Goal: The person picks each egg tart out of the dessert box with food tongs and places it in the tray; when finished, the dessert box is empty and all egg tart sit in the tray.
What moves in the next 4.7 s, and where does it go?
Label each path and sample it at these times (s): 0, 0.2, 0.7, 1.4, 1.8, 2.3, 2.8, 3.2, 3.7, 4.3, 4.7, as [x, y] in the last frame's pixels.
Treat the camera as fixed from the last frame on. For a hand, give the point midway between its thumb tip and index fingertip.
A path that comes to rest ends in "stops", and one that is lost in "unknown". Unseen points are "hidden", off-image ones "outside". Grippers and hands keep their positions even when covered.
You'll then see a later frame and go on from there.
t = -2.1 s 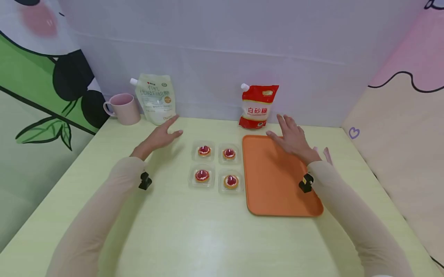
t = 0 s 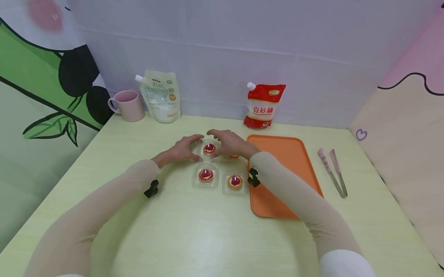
clear plastic dessert box lid: [209, 148] [209, 148] [209, 148] [209, 147] [209, 148] [208, 147] [209, 145] [210, 144] [211, 141] [216, 135] [216, 134]
right hand: [202, 145] [202, 146] [201, 148] [199, 148] [199, 148] [199, 147] [199, 146] [199, 146] [202, 143] [209, 136] [210, 134]

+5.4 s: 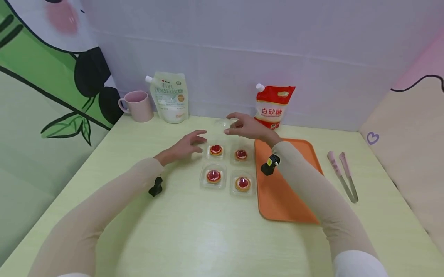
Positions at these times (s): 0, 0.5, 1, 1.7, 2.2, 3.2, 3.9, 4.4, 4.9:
clear plastic dessert box lid: [225, 127] [222, 125] [219, 127] [219, 124] [216, 120] [214, 123] [212, 127] [208, 128] [206, 130]
left hand: [199, 140] [197, 121] [207, 116] [207, 114] [202, 110] [199, 120] [197, 126] [193, 127] [192, 127]
right hand: [220, 126] [220, 117] [219, 116] [219, 115] [218, 112] [215, 121] [213, 126] [209, 128] [207, 129]

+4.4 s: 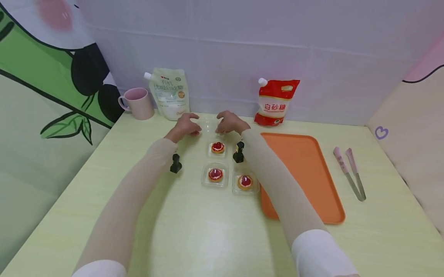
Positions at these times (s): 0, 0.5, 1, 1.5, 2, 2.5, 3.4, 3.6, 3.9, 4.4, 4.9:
left hand: [194, 124] [192, 125] [190, 123] [186, 118] [194, 134] [197, 153] [202, 168] [203, 172] stops
right hand: [210, 125] [209, 126] [214, 123] [222, 121] [225, 129] [216, 150] [208, 168] [209, 171] [209, 172] stops

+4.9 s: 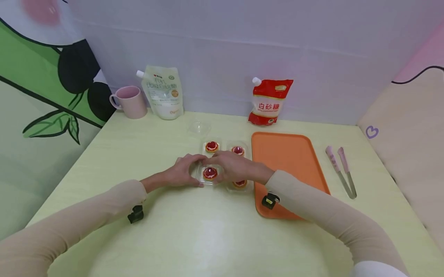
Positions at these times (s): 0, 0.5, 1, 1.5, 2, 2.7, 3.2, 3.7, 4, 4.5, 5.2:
clear plastic dessert box lid: [210, 173] [210, 173] [210, 173] [210, 171] [212, 169] [214, 162] [213, 158] [213, 154] [212, 148] [212, 141] [211, 139]
left hand: [200, 172] [201, 172] [201, 172] [201, 172] [201, 173] [202, 171] [201, 172] [198, 170] [195, 167] [192, 138] [196, 130]
right hand: [201, 174] [201, 176] [201, 174] [200, 174] [200, 170] [209, 163] [209, 159] [208, 154] [210, 147] [211, 136] [208, 128]

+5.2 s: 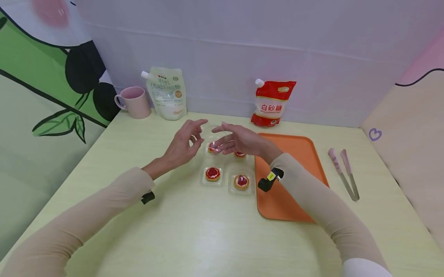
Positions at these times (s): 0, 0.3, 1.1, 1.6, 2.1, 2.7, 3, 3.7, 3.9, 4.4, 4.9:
clear plastic dessert box lid: [213, 140] [211, 139] [202, 133] [196, 133] [186, 132] [180, 140] stops
left hand: [199, 130] [199, 131] [187, 123] [182, 125] [173, 129] [167, 135] [166, 137] [166, 139] [167, 139] [167, 139] [165, 136]
right hand: [210, 129] [210, 127] [204, 124] [198, 124] [188, 127] [181, 136] [180, 139] [180, 139] [180, 140] [180, 139] [186, 135]

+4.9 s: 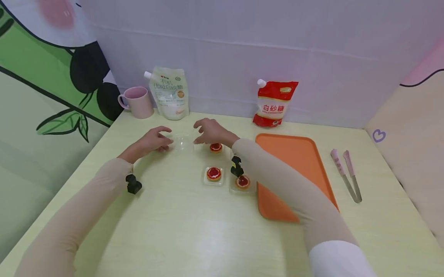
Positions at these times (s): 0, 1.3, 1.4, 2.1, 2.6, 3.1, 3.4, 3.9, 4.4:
left hand: [167, 136] [220, 138] [225, 141] [236, 151] stops
right hand: [188, 135] [244, 135] [244, 137] [243, 147] [241, 149] stops

